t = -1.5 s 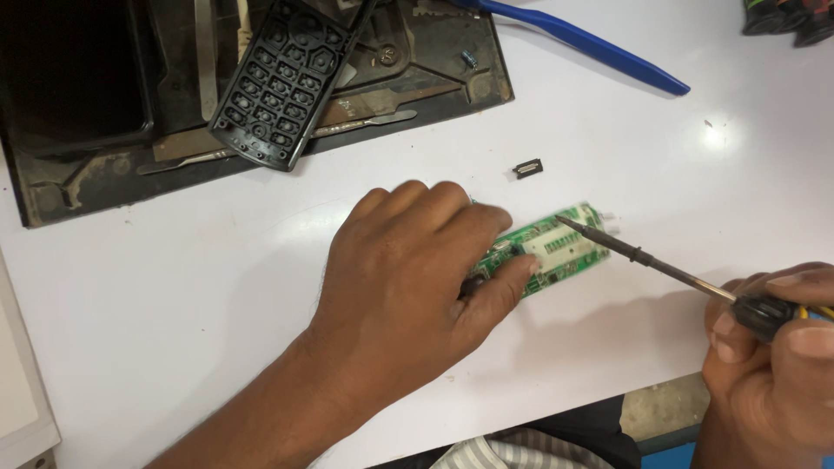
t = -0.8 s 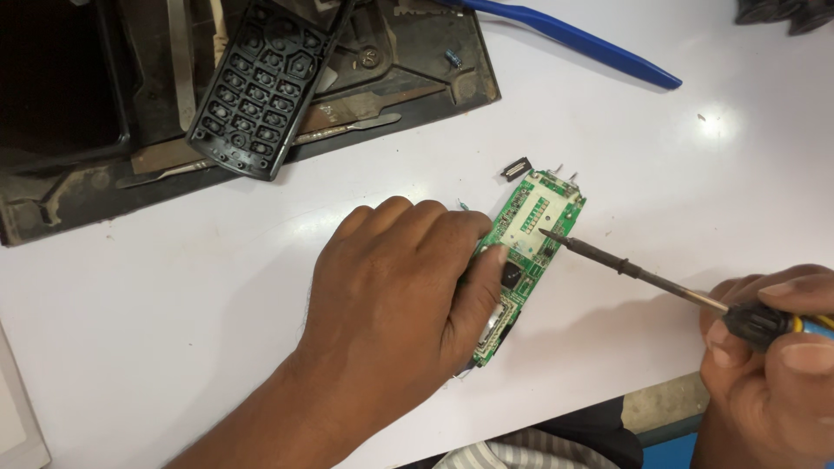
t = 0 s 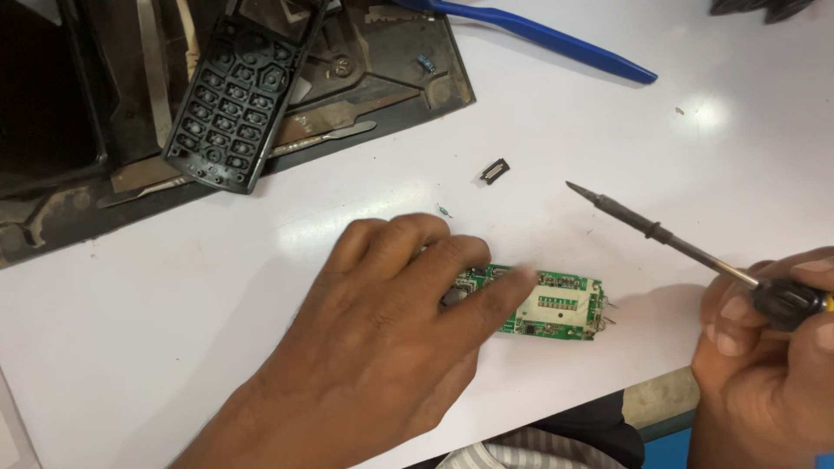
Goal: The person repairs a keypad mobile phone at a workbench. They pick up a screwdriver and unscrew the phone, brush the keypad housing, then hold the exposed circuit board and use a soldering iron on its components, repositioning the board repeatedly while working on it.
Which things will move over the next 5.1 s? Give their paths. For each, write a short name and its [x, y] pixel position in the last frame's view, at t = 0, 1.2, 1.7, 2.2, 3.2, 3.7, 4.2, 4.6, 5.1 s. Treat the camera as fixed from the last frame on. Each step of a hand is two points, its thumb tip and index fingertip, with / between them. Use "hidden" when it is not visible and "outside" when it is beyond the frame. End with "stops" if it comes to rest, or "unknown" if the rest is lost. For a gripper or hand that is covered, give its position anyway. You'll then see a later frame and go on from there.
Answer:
green phone circuit board: [502, 300] [479, 270] [483, 271] [493, 265] [535, 266] [557, 268] [536, 248] stops
soldering iron: [758, 287] [720, 308] [718, 314] [669, 323] [727, 269] [800, 217] [725, 312] [699, 333] [699, 338]
small black earpiece speaker: [494, 171] hidden hidden hidden [478, 171] [459, 170] [439, 168] stops
left hand: [478, 331]/[519, 273] [451, 257]/[432, 249] [446, 256]/[460, 246] [458, 263]/[458, 261] [487, 270]/[486, 240] [525, 313]/[560, 235] [509, 290]/[502, 253] [501, 299]/[493, 272] [499, 292]/[495, 274]
right hand: [826, 311]/[782, 293] [786, 320]/[764, 296] [783, 324]/[761, 289] [712, 360]/[714, 297] [771, 301]/[769, 271] [833, 326]/[773, 300] [817, 335]/[763, 305] [711, 337]/[758, 320] [715, 347]/[759, 324]

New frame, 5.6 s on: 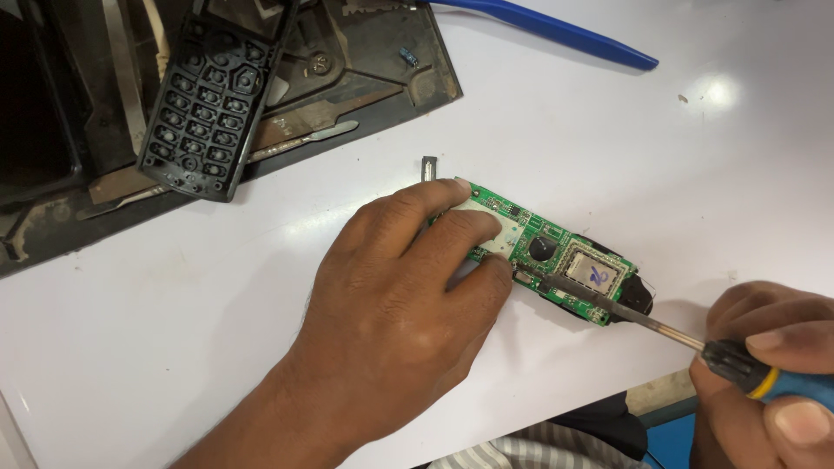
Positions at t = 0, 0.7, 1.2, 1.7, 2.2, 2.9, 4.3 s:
soldering iron: [705, 348] [709, 341] [701, 355] [712, 340] [714, 338] [721, 307] [724, 304]
right hand: [744, 366]/[763, 335] [754, 357]/[764, 326] [702, 373]/[760, 349] [791, 376]/[773, 319] [795, 372]/[771, 322] [784, 302]/[759, 305] [812, 303]/[764, 300]

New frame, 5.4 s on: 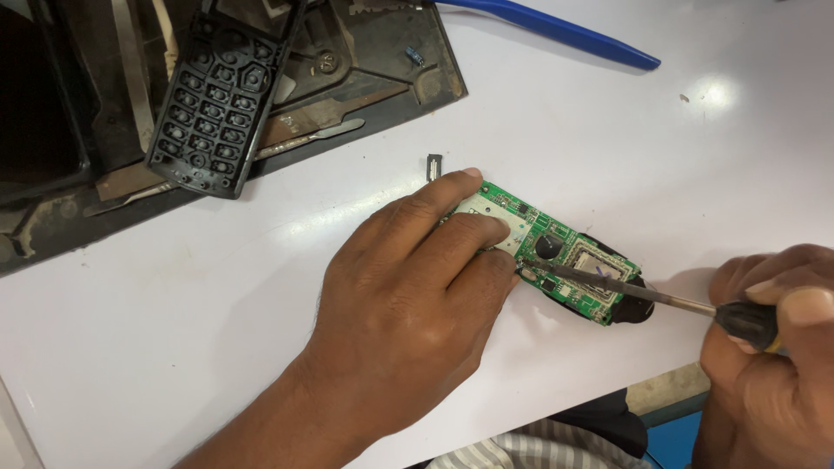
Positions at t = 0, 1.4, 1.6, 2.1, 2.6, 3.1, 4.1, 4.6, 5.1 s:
soldering iron: [717, 313] [706, 351] [704, 350] [704, 348] [710, 330] [717, 293] [700, 352] [702, 348] [710, 337]
right hand: [753, 295]/[757, 301] [768, 356]/[760, 339] [779, 363]/[759, 342] [771, 360]/[754, 338] [771, 321]/[756, 320] [783, 263]/[763, 276] [748, 376]/[748, 354] [765, 369]/[760, 345] [774, 359]/[764, 328]

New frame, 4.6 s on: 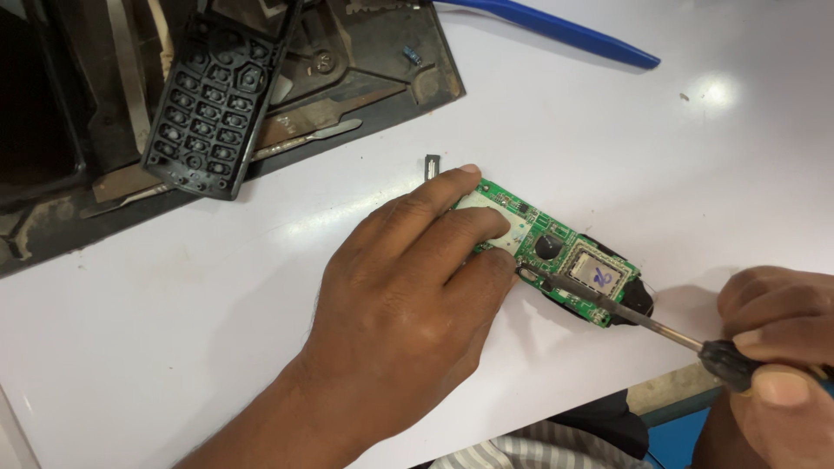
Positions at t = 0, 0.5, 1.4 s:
soldering iron: [702, 348] [711, 337] [805, 262]
left hand: [493, 272]/[498, 265] [499, 270]/[501, 265] [498, 280]/[510, 146]
right hand: [766, 369]/[761, 345] [776, 358]/[765, 328] outside/[782, 310]

